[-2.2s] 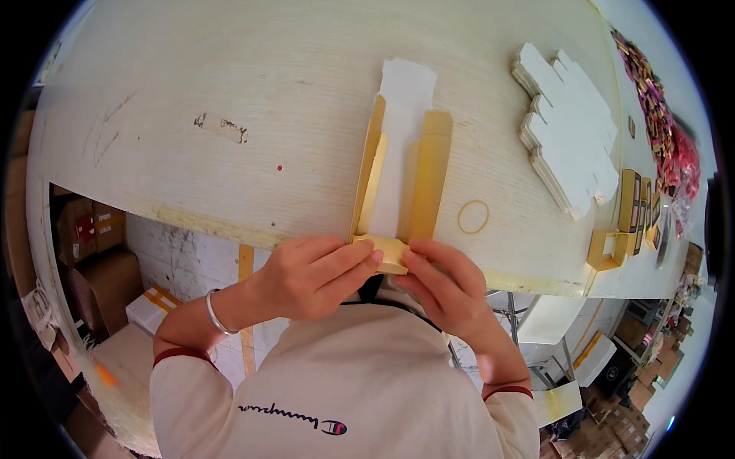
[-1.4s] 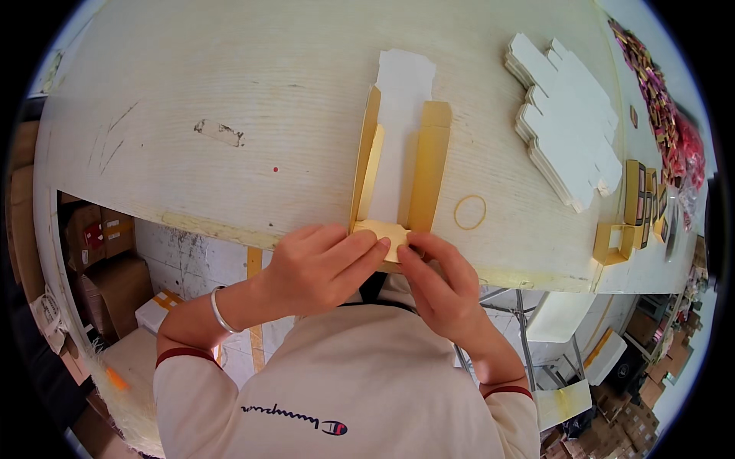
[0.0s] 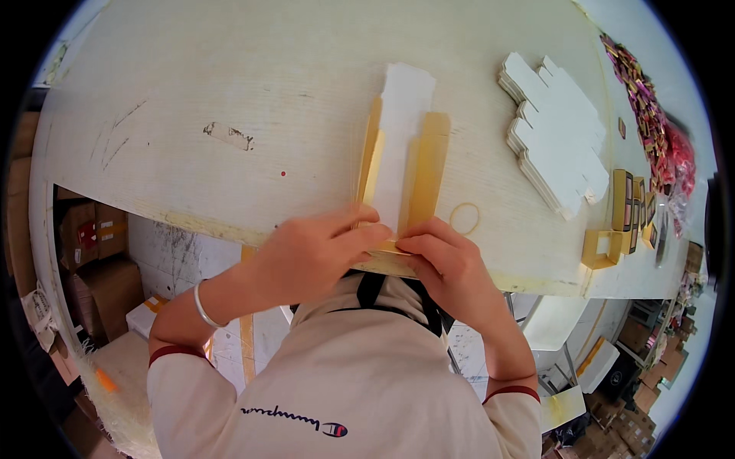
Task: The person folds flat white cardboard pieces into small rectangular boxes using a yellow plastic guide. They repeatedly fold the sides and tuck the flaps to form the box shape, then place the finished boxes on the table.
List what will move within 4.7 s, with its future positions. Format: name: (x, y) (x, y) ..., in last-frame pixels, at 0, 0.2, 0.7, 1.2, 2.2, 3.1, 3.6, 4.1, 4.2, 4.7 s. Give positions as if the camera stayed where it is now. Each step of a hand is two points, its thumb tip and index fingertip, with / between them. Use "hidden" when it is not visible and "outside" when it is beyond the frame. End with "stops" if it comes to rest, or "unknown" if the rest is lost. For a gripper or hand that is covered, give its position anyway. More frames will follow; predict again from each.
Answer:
gold and white cardboard box: (401, 166) (392, 171) (404, 176) (418, 172) (427, 214) (422, 205) (420, 196) (416, 194) (422, 194) (428, 194)
left hand: (361, 252)/(367, 246) (360, 252)/(362, 246) (358, 249)/(370, 243) (353, 236)/(355, 219) (380, 227)/(381, 213) (386, 263)/(390, 255) (412, 252)/(414, 248) (413, 250)/(413, 250) (412, 250)/(415, 249) (403, 260)/(425, 247)
right hand: (409, 261)/(399, 243) (421, 260)/(403, 236) (403, 267)/(390, 250) (386, 253)/(384, 240) (512, 237)/(510, 212) (443, 267)/(445, 255) (432, 248)/(441, 249) (453, 272)/(436, 263) (446, 277)/(434, 274) (442, 263)/(439, 254)

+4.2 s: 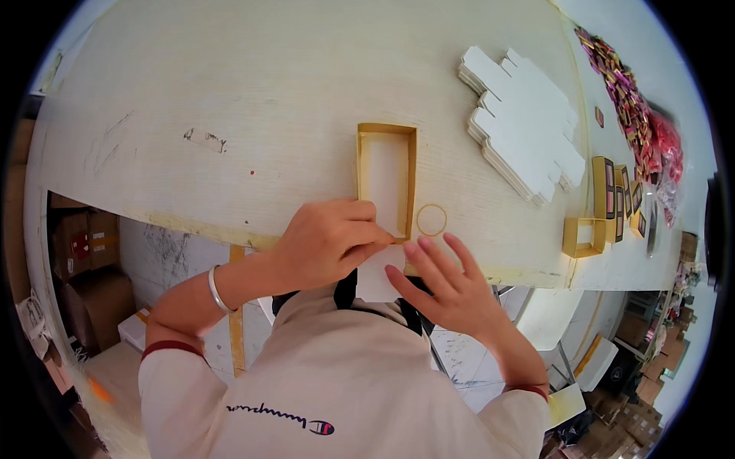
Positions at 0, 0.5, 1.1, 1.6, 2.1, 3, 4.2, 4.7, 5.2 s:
gold and white cardboard box: (386, 187) (391, 187) (387, 182) (396, 184) (397, 180) (394, 181) (463, 180) (441, 164) (454, 218)
left hand: (379, 243)/(381, 242) (370, 253)/(390, 238) (371, 244)/(369, 236) (371, 242)/(371, 235) (367, 240)/(385, 228) (362, 247)/(378, 238) (400, 259)/(395, 170) (384, 224)/(378, 153) (387, 245)/(416, 216)
right hand: (416, 270)/(402, 267) (411, 256)/(405, 245) (413, 245)/(418, 218) (406, 247)/(407, 242) (402, 234)/(410, 218) (401, 251)/(401, 234) (394, 244)/(379, 223) (400, 253)/(415, 203) (498, 224)/(508, 162)

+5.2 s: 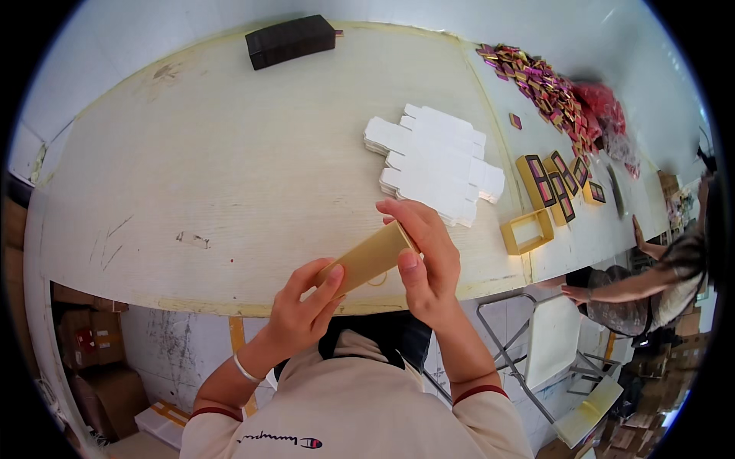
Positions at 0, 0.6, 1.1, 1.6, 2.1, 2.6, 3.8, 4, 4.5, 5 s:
gold and white cardboard box: (367, 257) (392, 259) (376, 264) (507, 109) (488, 113) stops
white and gold cardboard box blank: (435, 161) (435, 161) (435, 161) (435, 161) (441, 168) (338, 181) (349, 247) (349, 254) (349, 238) (347, 217)
left hand: (338, 294)/(344, 265) (354, 269)/(348, 211) (346, 292)/(345, 281) (415, 224)/(434, 182) (409, 215)/(435, 203) (311, 230)/(335, 212) (305, 288)/(319, 282) (308, 298)/(316, 289) (318, 295)/(322, 291) (325, 243)/(317, 240)
right hand: (394, 251)/(385, 205) (422, 239)/(441, 199) (408, 288)/(407, 273) (517, 137)/(516, 133) (656, 291)/(672, 224) unknown

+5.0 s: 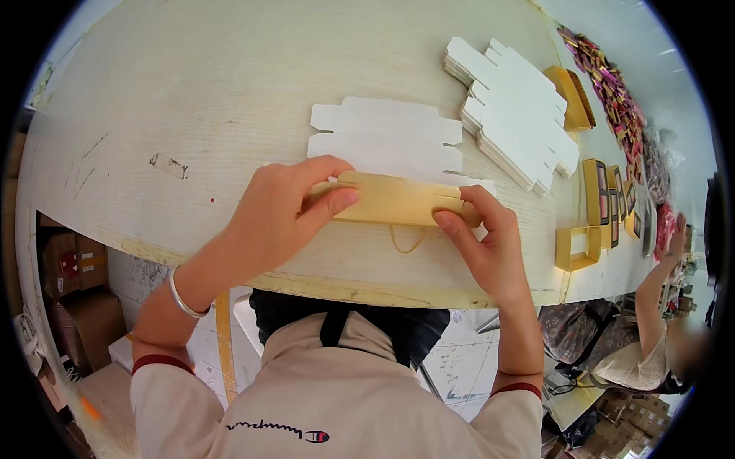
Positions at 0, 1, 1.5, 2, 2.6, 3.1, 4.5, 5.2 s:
white and gold cardboard box blank: (387, 166) (383, 191) (382, 193) (378, 193) (378, 184) (380, 180) (353, 223) (354, 209)
left hand: (350, 198)/(339, 189) (344, 250)/(364, 227) (343, 237)/(354, 221) (350, 275)/(362, 239) (355, 252)/(362, 235) (359, 240)/(361, 228) (299, 274)/(319, 243) (321, 252)/(319, 233)
right hand: (436, 219)/(445, 202) (435, 258)/(426, 228) (427, 252)/(419, 230) (411, 268)/(411, 238) (406, 255)/(405, 235) (418, 244)/(423, 237) (371, 295)/(365, 280) (392, 259)/(395, 247)

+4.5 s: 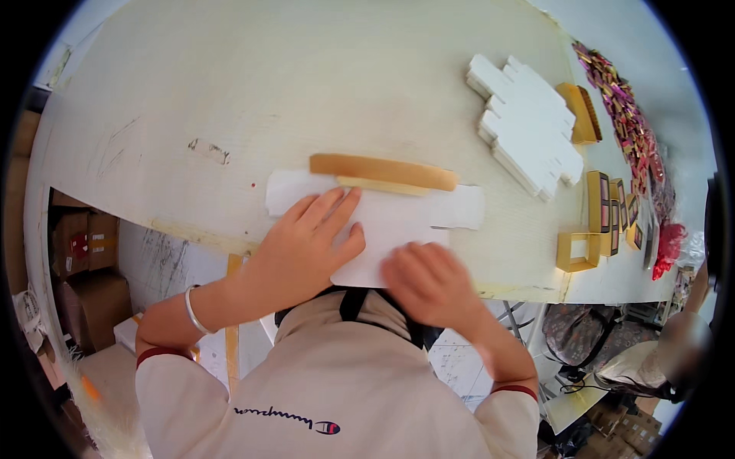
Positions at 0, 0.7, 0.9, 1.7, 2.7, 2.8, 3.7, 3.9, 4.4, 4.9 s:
white and gold cardboard box blank: (381, 216) (383, 203) (383, 202) (384, 192) (376, 201) (380, 202) (410, 206) (392, 204) (380, 170) (375, 165)
left hand: (328, 260)/(350, 231) (353, 239)/(352, 222) (352, 237)/(357, 221) (357, 221)/(360, 213) (356, 232)/(369, 224) (360, 241)/(371, 231) (338, 176)/(360, 144) (338, 201)/(344, 178) (328, 228)/(350, 219) (340, 223)/(347, 214)
right hand: (393, 282)/(390, 267) (415, 250)/(418, 239) (410, 245)/(414, 230) (405, 230)/(410, 223) (419, 207)/(422, 202) (420, 209)/(421, 192) (402, 190)/(383, 177) (388, 179)/(377, 165) (414, 248)/(399, 231) (392, 229)/(392, 211)

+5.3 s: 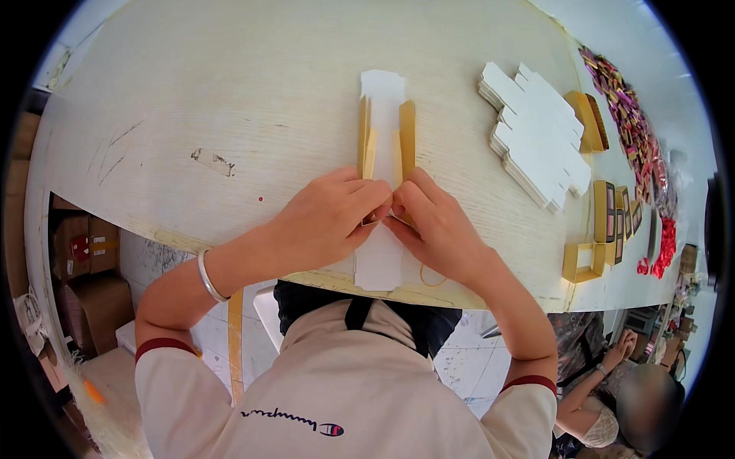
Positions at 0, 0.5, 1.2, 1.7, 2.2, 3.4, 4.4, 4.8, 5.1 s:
white and gold cardboard box blank: (384, 166) (381, 164) (375, 171) (374, 174) (382, 171) (382, 161) (398, 168) (424, 210) (412, 218)
left hand: (370, 225)/(375, 215) (383, 226)/(388, 219) (374, 236)/(377, 230) (369, 245)/(372, 239) (363, 252)/(358, 244) (358, 245)/(362, 232) (350, 245)/(363, 240) (364, 255)/(364, 230) (347, 251)/(340, 234)
right hand: (389, 229)/(398, 216) (397, 227)/(386, 200) (391, 297)/(386, 271) (399, 254)/(391, 246) (389, 249)/(389, 242) (387, 257)/(379, 239) (395, 257)/(384, 241) (403, 253)/(394, 240) (410, 255)/(407, 243)

